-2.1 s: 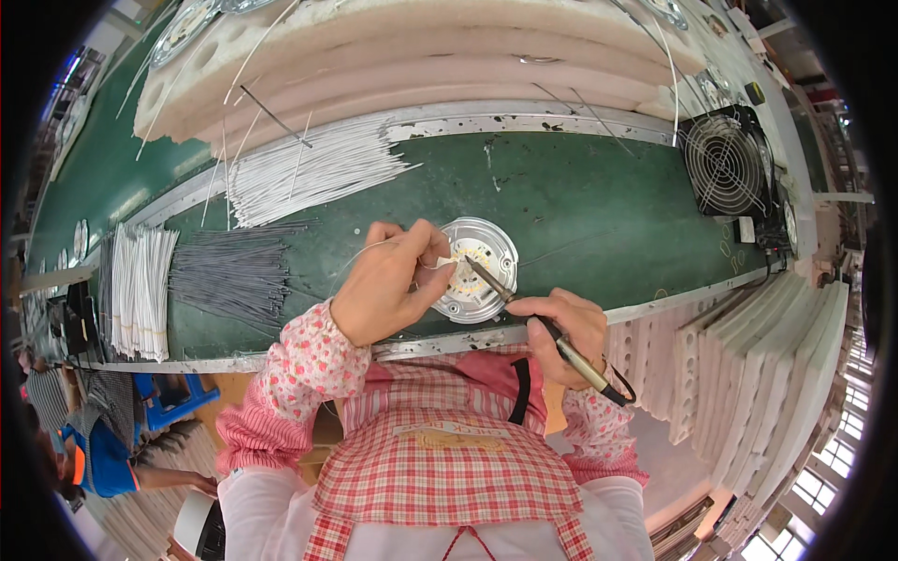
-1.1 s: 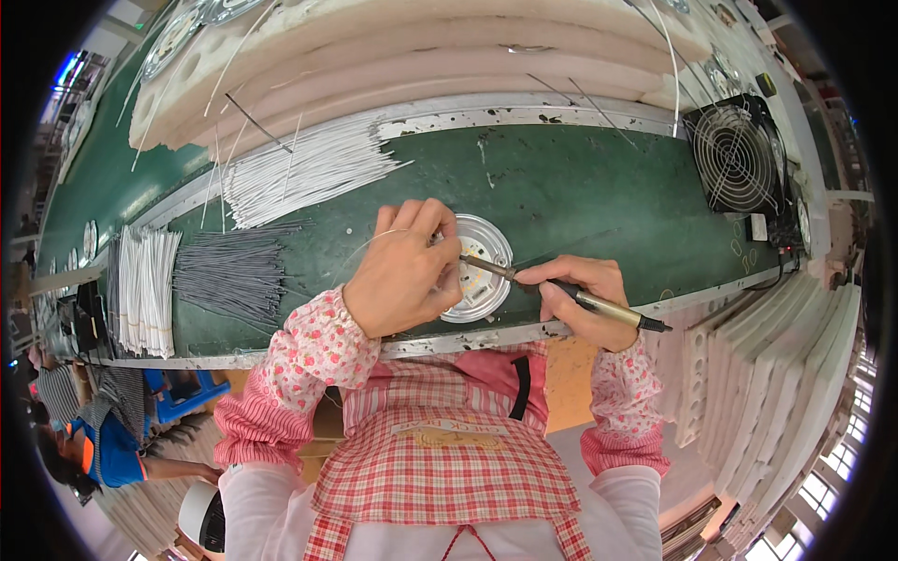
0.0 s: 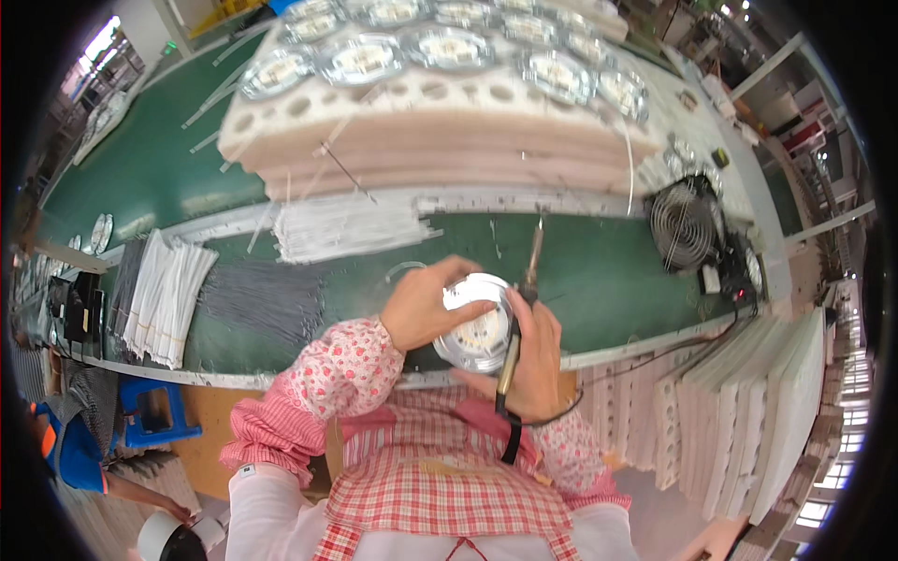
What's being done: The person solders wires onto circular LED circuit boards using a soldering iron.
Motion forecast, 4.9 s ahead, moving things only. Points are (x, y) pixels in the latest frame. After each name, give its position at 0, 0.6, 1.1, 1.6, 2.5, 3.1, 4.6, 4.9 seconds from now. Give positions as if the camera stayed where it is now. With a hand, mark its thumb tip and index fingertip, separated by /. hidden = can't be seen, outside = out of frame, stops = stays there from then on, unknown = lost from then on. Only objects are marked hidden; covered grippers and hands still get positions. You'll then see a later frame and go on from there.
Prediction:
soldering iron: (522, 316) (723, 207) (804, 355) (799, 292) (743, 136) (685, 165) (697, 198) (705, 188)
thin solder wire: (407, 266) hidden hidden hidden hidden hidden (510, 240) (597, 207)
round LED board: (476, 323) outside outside outside hidden hidden hidden hidden
white foam tray with holes: (800, 407) (800, 407) (785, 329) (860, 230) (455, 51) stops
left hand: (481, 302)/(477, 275) outside outside (145, 10)/(190, 19) (134, 213)/(142, 184) (297, 289)/(294, 304) (574, 261)/(555, 274) (527, 244)/(517, 265)
right hand: (465, 373)/(518, 294) (675, 220)/(724, 176) (784, 346)/(803, 347) (835, 352)/(856, 345) (720, 141)/(734, 120) (672, 195)/(677, 156) (691, 227)/(692, 191) (699, 193)/(698, 172)

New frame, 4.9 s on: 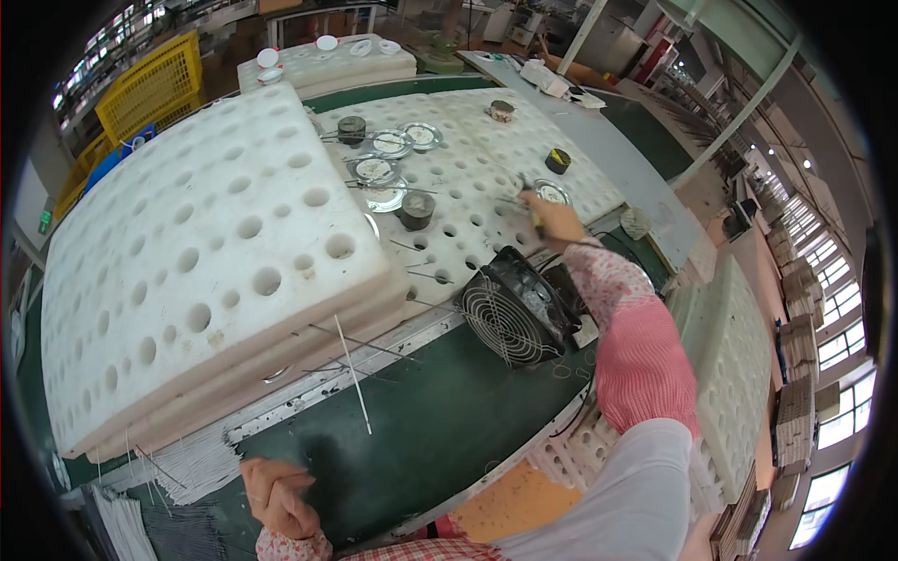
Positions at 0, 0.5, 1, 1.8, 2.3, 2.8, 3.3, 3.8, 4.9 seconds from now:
soldering iron: (535, 213) (600, 337) (562, 200) (548, 197) (630, 216) (616, 233) (540, 507) (472, 532) (371, 494)
thin solder wire: (316, 449) (437, 319) (344, 442) (304, 498) (301, 526) (282, 522) outside (301, 539) (261, 494)
round LED board: (551, 194) (551, 194) (551, 194) (537, 195) (619, 210) (561, 239) (430, 506) (334, 501) (332, 486)
round LED board: hidden (553, 342) (381, 397) stops
round LED board: hidden (554, 354) (392, 409) (384, 415) stops
round LED board: hidden (547, 352) (409, 407) (402, 405) stops
left hand: (291, 484)/(307, 485) (523, 359)/(531, 319) (394, 442)/(400, 416) (355, 481)/(354, 481) (346, 515)/(343, 525) (321, 506)/(320, 515) (338, 553)/(332, 557) (346, 540)/(334, 532) (328, 511)/(312, 484)
right hand: (531, 223)/(521, 200) (559, 367)/(558, 323) (547, 221)/(557, 191) (545, 201)/(545, 190) (611, 218)/(624, 190) (583, 222)/(599, 203) (478, 483)/(513, 482) (449, 539)/(440, 529) (345, 510)/(355, 482)

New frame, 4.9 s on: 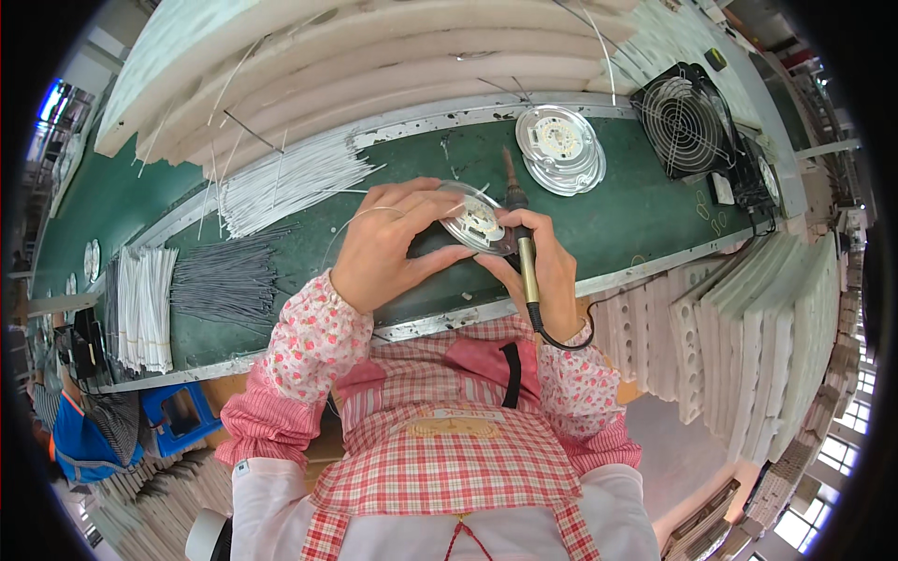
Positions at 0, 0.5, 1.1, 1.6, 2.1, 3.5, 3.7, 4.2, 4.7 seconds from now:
soldering iron: (522, 238) (553, 292) (520, 331) (515, 331) (500, 337) (670, 184) outside hidden (635, 296)
thin solder wire: (376, 209) (383, 243) (382, 254) (389, 250) (385, 226) (337, 253) (347, 265) (443, 220) (445, 248)
round LED board: (474, 220) (466, 247) (466, 247) (466, 247) (466, 247) (596, 119) outside outside hidden
left hand: (453, 254)/(459, 201) (455, 264)/(444, 262) (452, 278)/(443, 278) (454, 276)/(447, 272) (453, 259)/(453, 248) (389, 248)/(392, 254) (400, 263)/(399, 267) (526, 222)/(527, 207) (515, 269)/(519, 255)
right hand: (476, 258)/(511, 216) (510, 310)/(539, 278) (516, 329)/(511, 307) (511, 329)/(504, 306) (497, 340)/(489, 311) (566, 201)/(669, 101) outside unknown

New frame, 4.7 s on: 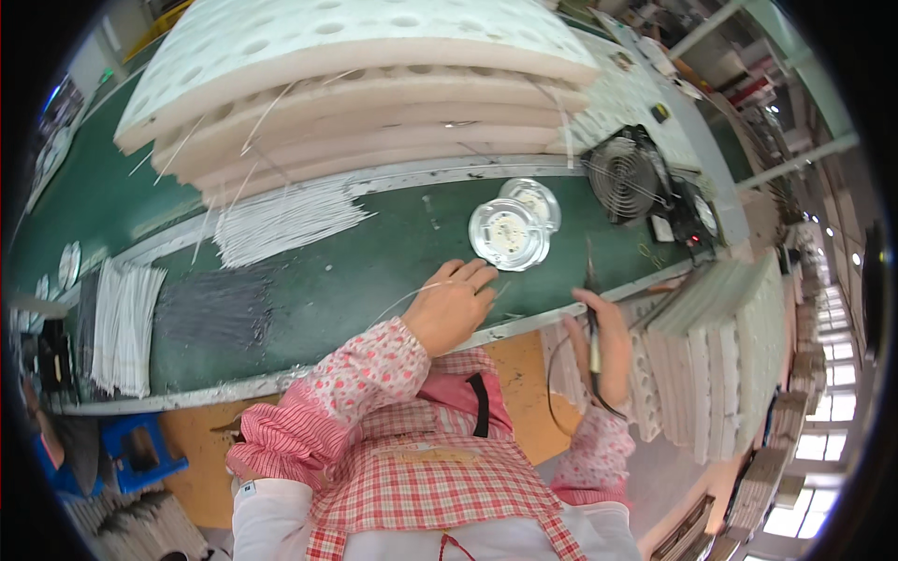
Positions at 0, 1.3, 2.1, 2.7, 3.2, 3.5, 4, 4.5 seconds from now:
soldering iron: (592, 323) (432, 243) (449, 283) (487, 302) (493, 331) (491, 331) (501, 323) (506, 306)
thin solder wire: (428, 288) (352, 293) (335, 310) (328, 284) (341, 293) (347, 290) (350, 287) (354, 284)
round LED board: hidden (449, 288) (420, 302) (419, 297) stops
grey lead wire: hidden (405, 301) (374, 317) hidden hidden hidden hidden hidden
left hand: (489, 305)/(492, 294) (433, 299)/(433, 285) (393, 312)/(393, 303) (412, 293)/(389, 265) (402, 309)/(392, 309) (406, 310)/(397, 306) (411, 308)/(402, 302) (412, 303)/(408, 294)
right hand: (567, 325)/(581, 295) (483, 287)/(455, 261) (399, 349)/(436, 257) (450, 334)/(473, 294) (481, 327)/(467, 313) (481, 329)/(463, 316) (488, 322)/(469, 311) (489, 314)/(471, 303)

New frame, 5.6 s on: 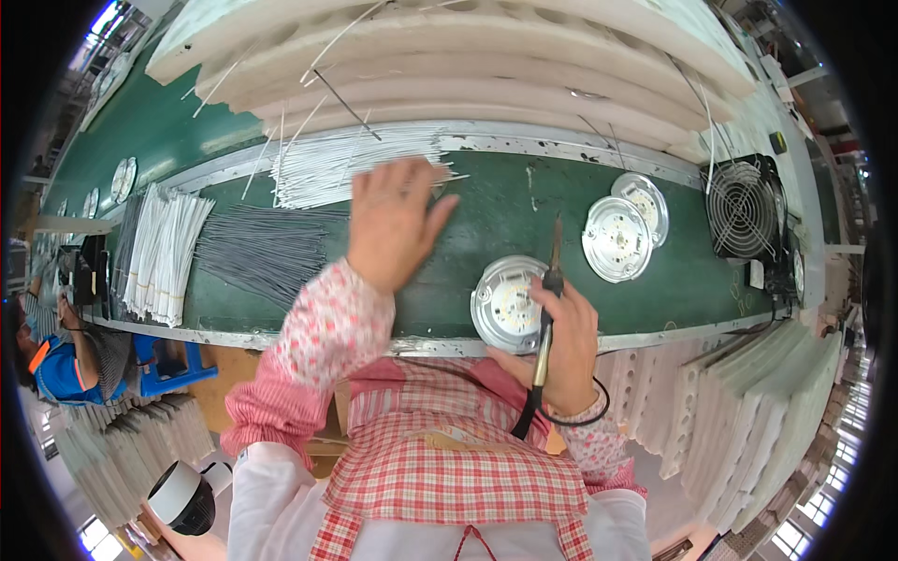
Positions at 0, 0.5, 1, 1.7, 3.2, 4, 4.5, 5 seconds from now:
soldering iron: (549, 316) (586, 322) (585, 313) (577, 281) (558, 346) (575, 336) (607, 282) outside
thin solder wire: (386, 196) (398, 183) (454, 255) (419, 254) (425, 263) (402, 297) (391, 206) (544, 244)
round LED board: (515, 304) (543, 276) (544, 271) (517, 290) (496, 282) (492, 282) (553, 270) outside
round LED board: (617, 240) (617, 240) (617, 240) (617, 240) (617, 240) (617, 240) (617, 240) (598, 246)
grey lead wire: hidden (478, 245) (439, 214) (481, 203) (482, 199) (479, 200) hidden hidden
white lead wire: hidden (429, 203) (416, 269) (468, 276) (367, 290) (358, 293) (470, 297) hidden
left hand: (447, 206)/(444, 189) (464, 202)/(464, 191) (523, 280)/(528, 271) (488, 287)/(496, 272) (480, 286)/(480, 275) (446, 301)/(488, 271) (466, 208)/(476, 207) (582, 293)/(599, 260)
right hand: (496, 347)/(533, 291) (555, 306)/(572, 285) (556, 295)/(573, 272) (496, 338)/(560, 247) (546, 343)/(541, 339) (533, 339)/(547, 308) (526, 328)/(613, 241) unknown

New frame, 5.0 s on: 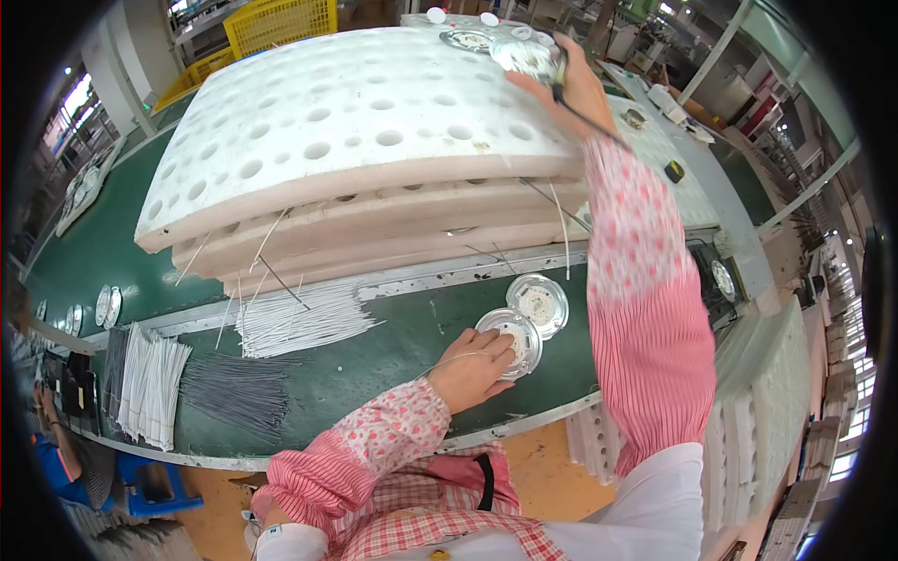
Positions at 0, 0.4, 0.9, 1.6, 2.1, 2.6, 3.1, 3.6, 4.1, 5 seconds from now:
soldering iron: (560, 73) (658, 155) (524, 434) (448, 388) (474, 409) (464, 401) (460, 413) (448, 397) (494, 412) (498, 414)
thin solder wire: (463, 355) (427, 343) (370, 407) (244, 403) (345, 400) (344, 402) (338, 416) (330, 399) (324, 381) (371, 379)
round LED board: (508, 344) (481, 356) (449, 396) (430, 389) (444, 407) (440, 406) (433, 416) (416, 406) (417, 392) (417, 392)
grey lead wire: hidden hidden hidden (279, 396) (397, 410) (398, 410) (390, 423) hidden hidden hidden
left hand: (506, 385)/(512, 355) (477, 395)/(471, 344) (422, 410)/(403, 411) (291, 399)/(291, 392) (416, 411)/(421, 397) (413, 411)/(420, 400) (410, 420)/(416, 408) (403, 407)/(403, 398) (383, 380)/(369, 366) (410, 395)/(413, 382)
right hand: (518, 82)/(562, 39) (618, 159)/(635, 91) (512, 429)/(514, 406) (421, 426)/(433, 361) (467, 431)/(454, 362) (461, 438)/(451, 363) (453, 450)/(440, 372) (390, 443)/(435, 375) (460, 421)/(470, 385) (479, 415)/(465, 407)

